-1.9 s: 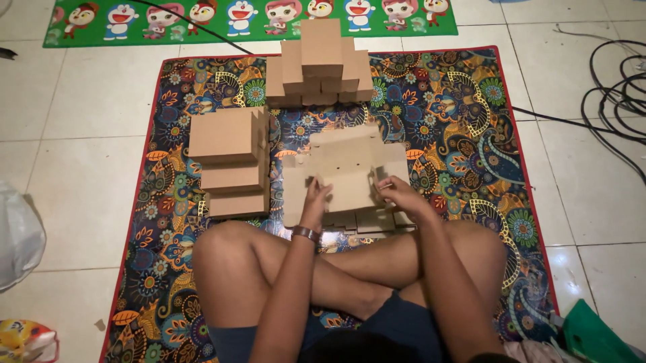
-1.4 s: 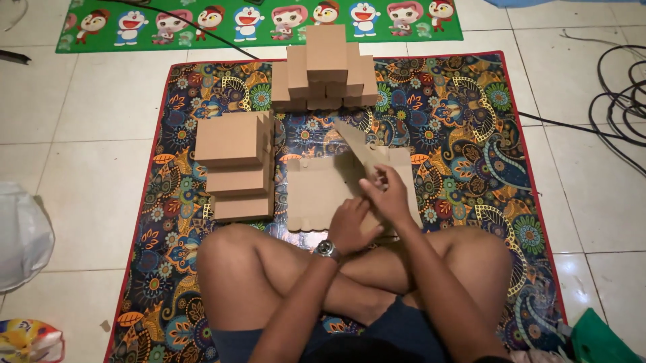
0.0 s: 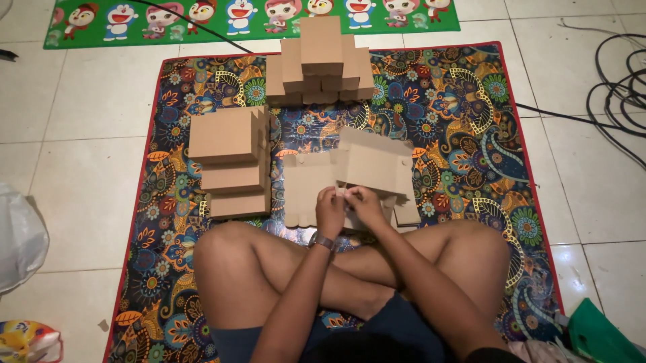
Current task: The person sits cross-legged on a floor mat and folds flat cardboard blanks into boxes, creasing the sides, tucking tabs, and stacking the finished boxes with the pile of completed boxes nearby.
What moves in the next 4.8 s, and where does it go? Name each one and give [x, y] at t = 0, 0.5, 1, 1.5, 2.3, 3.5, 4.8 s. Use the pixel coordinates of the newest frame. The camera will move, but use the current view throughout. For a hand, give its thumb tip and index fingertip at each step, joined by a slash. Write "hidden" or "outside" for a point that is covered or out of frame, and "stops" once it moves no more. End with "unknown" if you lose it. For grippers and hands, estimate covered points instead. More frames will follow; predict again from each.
brown cardboard box with scalloped lid: [371, 179] [362, 176] [342, 161] [342, 169] [332, 170] [336, 172] [339, 174]
left hand: [340, 194]/[340, 196] [346, 192]/[342, 184] [322, 174]/[317, 173] [343, 181]/[328, 176] [356, 186]/[353, 179] [353, 199]/[357, 182] [362, 210]/[361, 185]
right hand: [345, 196]/[346, 195] [347, 191]/[345, 193] [372, 172]/[398, 154] [354, 190]/[376, 173] [356, 192]/[356, 195] [359, 187]/[360, 190] [357, 187]/[358, 189]

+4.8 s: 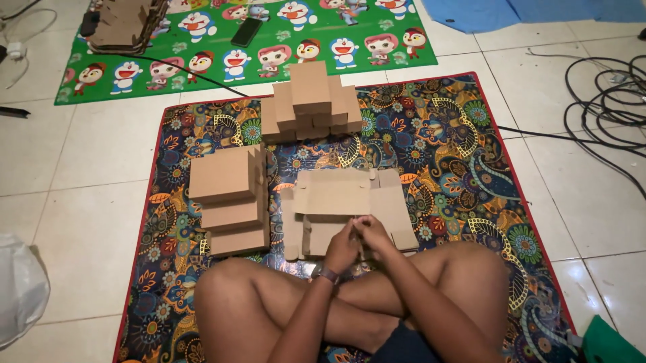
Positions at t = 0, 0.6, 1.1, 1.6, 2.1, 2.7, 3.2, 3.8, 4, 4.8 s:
brown cardboard box with scalloped lid: [333, 210] [346, 208] [341, 221] [363, 218] [369, 221] [368, 220] [367, 218] [368, 217] [368, 217] [373, 221]
left hand: [358, 244]/[356, 220] [309, 209]/[289, 203] [309, 203]/[299, 203] [335, 213]/[336, 205] [346, 219]/[350, 211] [344, 216]/[346, 212] [341, 218]/[342, 214] [347, 219]/[346, 217] [347, 220]/[347, 216] [351, 223]/[341, 206]
right hand: [352, 221]/[354, 223] [370, 218]/[376, 213] [371, 220]/[380, 212] [350, 213]/[359, 209] [366, 209]/[367, 216] [353, 216]/[356, 219] [356, 218]/[358, 215] [352, 220]/[353, 220] [351, 221]/[351, 221] [356, 225]/[365, 211]

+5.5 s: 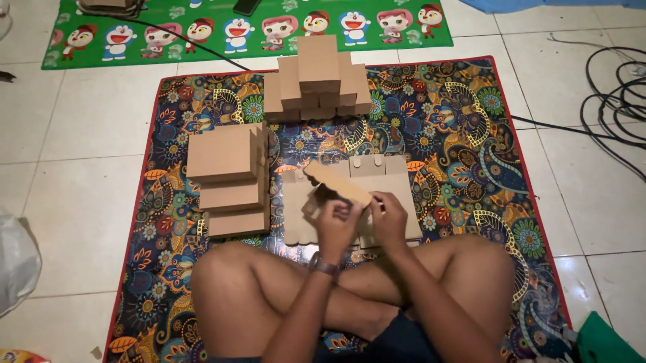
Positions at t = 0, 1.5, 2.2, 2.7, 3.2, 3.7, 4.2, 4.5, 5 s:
brown cardboard box with scalloped lid: [336, 197] [333, 202] [347, 197] [346, 196] [344, 201] [340, 198] [340, 199] [341, 201] [351, 171]
left hand: [366, 206]/[349, 209] [355, 213]/[356, 211] [323, 193]/[318, 167] [318, 193]/[315, 172] [315, 196]/[318, 174] [313, 203]/[320, 197] [323, 216]/[318, 203] [326, 205]/[308, 189] [335, 180]/[310, 151]
right hand: [371, 199]/[370, 194] [352, 218]/[357, 193] [374, 192]/[369, 168] [366, 217]/[373, 213] [373, 195]/[368, 174] [372, 209]/[358, 201] [366, 217]/[354, 214] [356, 194]/[367, 181] [374, 192]/[361, 172]

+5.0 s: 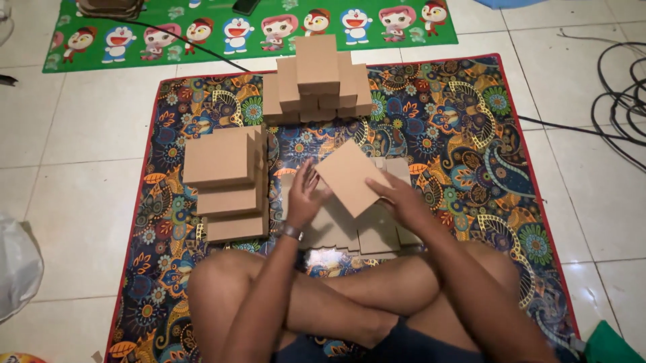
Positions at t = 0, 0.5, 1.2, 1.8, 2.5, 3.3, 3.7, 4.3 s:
brown cardboard box with scalloped lid: [351, 177] [387, 81] [374, 75] [371, 73] [371, 72] [361, 73] [354, 73] [353, 71]
pyramid stack of brown cardboard boxes: [317, 85] [317, 85] [317, 85] [317, 85] [317, 85] [317, 85] [285, 78] [282, 73]
left hand: [334, 188]/[308, 158] [355, 212]/[341, 194] [356, 201]/[343, 182] [360, 201]/[347, 182] stops
right hand: [375, 200]/[362, 179] [394, 111]/[396, 88] [387, 102]/[387, 83] [383, 100]/[383, 81] [359, 104]/[359, 92] [347, 104]/[350, 92] [341, 104]/[346, 97] [339, 105]/[343, 96]

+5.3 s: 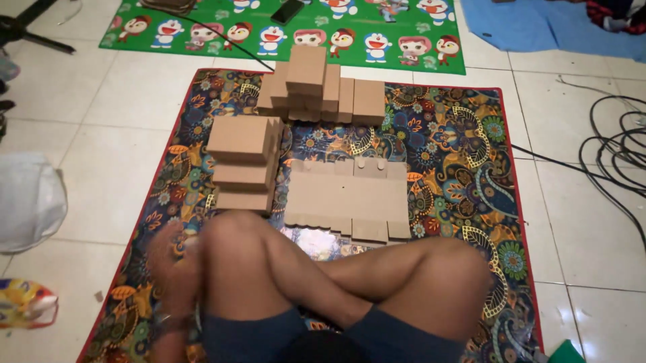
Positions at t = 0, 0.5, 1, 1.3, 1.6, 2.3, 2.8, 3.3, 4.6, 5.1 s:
flat die-cut cardboard blank: [347, 200] [347, 200] [347, 200] [347, 200] [347, 200] [347, 200] [351, 229] [350, 230] [352, 221] [348, 221]

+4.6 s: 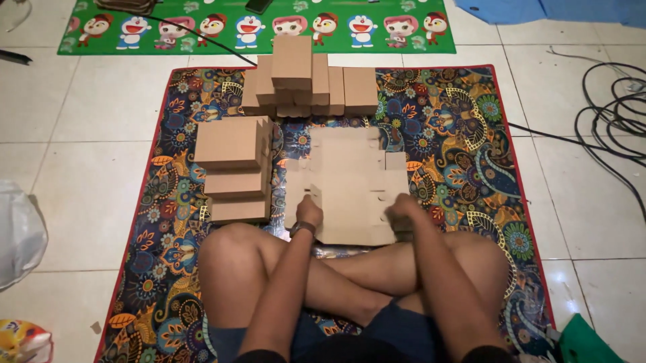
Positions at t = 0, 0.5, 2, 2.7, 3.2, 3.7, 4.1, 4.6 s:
flat die-cut cardboard blank: [347, 186] [344, 183] [344, 181] [338, 196] [336, 187] [338, 195] [345, 220] [342, 212]
left hand: [316, 208]/[309, 197] [332, 206]/[334, 211] [328, 228]/[334, 205] [319, 202]/[298, 191] [336, 207]/[323, 193] [320, 191]/[323, 198] [314, 200]/[302, 195] [324, 198]/[326, 193]
right hand: [388, 211]/[398, 204] [362, 217]/[360, 212] [361, 222]/[351, 204] [374, 201]/[378, 190] [354, 208]/[351, 199] [363, 193]/[362, 188] [376, 201]/[376, 194] [352, 191]/[353, 187]

